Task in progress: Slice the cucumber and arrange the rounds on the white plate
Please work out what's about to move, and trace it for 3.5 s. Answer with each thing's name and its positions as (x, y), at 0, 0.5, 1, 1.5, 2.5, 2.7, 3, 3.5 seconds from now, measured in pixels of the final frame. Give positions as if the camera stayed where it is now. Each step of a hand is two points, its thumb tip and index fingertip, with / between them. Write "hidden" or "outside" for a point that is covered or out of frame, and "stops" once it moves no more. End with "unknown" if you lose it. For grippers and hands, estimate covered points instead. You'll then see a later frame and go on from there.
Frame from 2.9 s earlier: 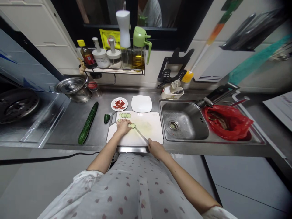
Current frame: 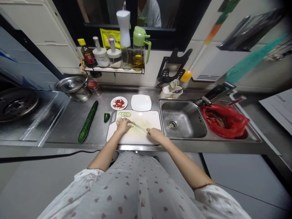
kitchen knife: (142, 129) (148, 125) stops
small round cucumber piece: (132, 124) (133, 124) (133, 124) (133, 125) (119, 126) (119, 126) hidden hidden
left hand: (131, 125)/(131, 123) (132, 125)/(131, 122) (132, 125)/(131, 122) (130, 124)/(132, 123) (116, 126)/(117, 125) (117, 125)/(117, 123) (123, 121)/(123, 118) (128, 116)/(128, 112)

